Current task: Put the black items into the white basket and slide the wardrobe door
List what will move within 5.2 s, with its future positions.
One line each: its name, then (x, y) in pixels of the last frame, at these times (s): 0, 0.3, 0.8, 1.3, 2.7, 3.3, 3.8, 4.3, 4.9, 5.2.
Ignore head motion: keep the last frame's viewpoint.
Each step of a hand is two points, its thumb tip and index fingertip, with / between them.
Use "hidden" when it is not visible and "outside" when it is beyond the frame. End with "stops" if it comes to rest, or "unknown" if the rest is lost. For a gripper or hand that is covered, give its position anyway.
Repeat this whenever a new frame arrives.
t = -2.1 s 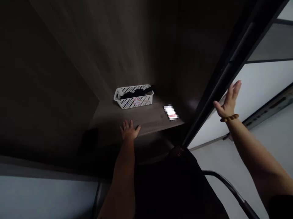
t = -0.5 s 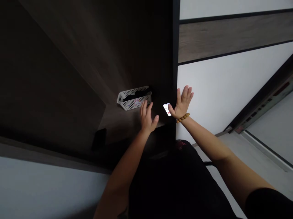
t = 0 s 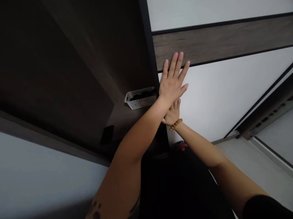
white sliding wardrobe door with wood stripe: (220, 73) (217, 74) (202, 79) (195, 78) (203, 73) (200, 72) (230, 66) (205, 69) (207, 69) (208, 71)
left hand: (191, 83)/(191, 60) (182, 87)/(180, 62) (175, 91)/(166, 70) (165, 93)/(149, 69) (160, 91)/(138, 69) (151, 98)/(129, 72) (183, 103)/(168, 41) (168, 89)/(143, 62) (192, 78)/(150, 60) (171, 92)/(140, 78)

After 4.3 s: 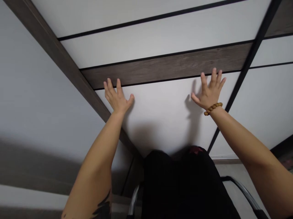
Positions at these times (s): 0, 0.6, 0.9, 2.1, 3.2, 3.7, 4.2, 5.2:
white sliding wardrobe door with wood stripe: (163, 82) (162, 83) (165, 84) (154, 92) (161, 100) (175, 106) (183, 94) (183, 94)
white perforated basket: (134, 101) (134, 101) (134, 101) (134, 101) (134, 101) (134, 101) (134, 101) (146, 97)
left hand: (136, 95)/(119, 79) (138, 90)/(122, 78) (131, 97)/(121, 87) (134, 108)/(121, 97) (138, 119)/(139, 116) (141, 118)/(139, 114) (140, 110)/(138, 105) (145, 101)/(141, 101)
right hand: (193, 94)/(201, 73) (191, 92)/(202, 73) (195, 92)/(207, 74) (162, 109)/(162, 94) (149, 106)/(149, 94) (159, 104)/(164, 91) (157, 100)/(159, 95) unknown

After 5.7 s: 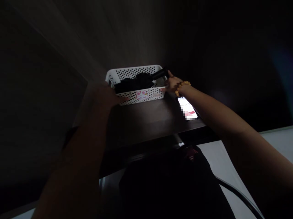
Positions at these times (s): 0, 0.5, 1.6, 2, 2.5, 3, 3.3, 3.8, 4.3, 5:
white perforated basket: (137, 86) (146, 106) (147, 116) stops
black folded umbrella: (139, 82) (139, 82) (155, 122) outside outside outside outside outside outside hidden
left hand: (130, 98)/(113, 94) (137, 124)/(118, 118) (152, 147)/(147, 122) outside outside outside outside outside outside unknown
right hand: (158, 87)/(165, 85) (173, 115)/(176, 109) (179, 123)/(174, 119) outside/(235, 202) outside (290, 155)/outside (271, 151)/outside (264, 161)/outside (245, 175)/(290, 161) unknown

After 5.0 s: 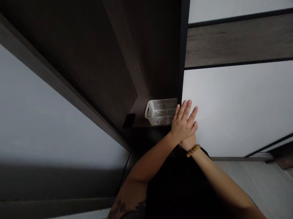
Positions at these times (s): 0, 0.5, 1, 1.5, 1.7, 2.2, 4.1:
white sliding wardrobe door with wood stripe: (238, 79) (244, 83) (245, 84) (261, 81) (272, 79) outside outside
left hand: (195, 122)/(196, 107) (187, 121)/(183, 101) (180, 123)/(172, 103) (177, 115)/(160, 100) (173, 113)/(158, 100) (205, 132)/(204, 139) (264, 80)/(217, 78)

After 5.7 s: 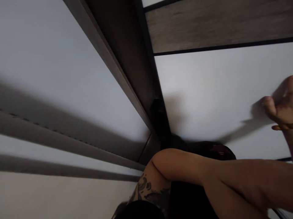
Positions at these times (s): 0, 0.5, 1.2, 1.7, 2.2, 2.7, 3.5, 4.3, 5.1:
white sliding wardrobe door with wood stripe: hidden hidden (194, 73) (198, 81) (221, 85) (250, 83) (287, 89) (280, 107) (280, 107)
black folded umbrella: hidden hidden hidden hidden (170, 153) (174, 152) (174, 151) (176, 146) (178, 96)

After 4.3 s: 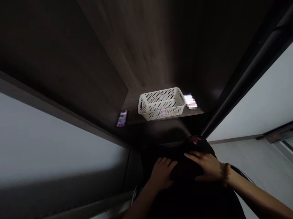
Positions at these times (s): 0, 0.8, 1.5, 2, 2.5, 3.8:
white perforated basket: (162, 104) (162, 104) (156, 92) (152, 84) (151, 81) (150, 79)
black folded umbrella: (184, 168) (161, 102) (152, 80) stops
left hand: (174, 182)/(177, 163) (157, 107)/(153, 96) (156, 99)/(148, 93) (153, 90)/(147, 86) (152, 86)/(146, 82) (154, 98)/(149, 89)
right hand: (196, 174)/(184, 153) (166, 106)/(165, 97) (161, 98)/(166, 87) (158, 88)/(162, 80) (157, 84)/(160, 77) (157, 84)/(160, 76)

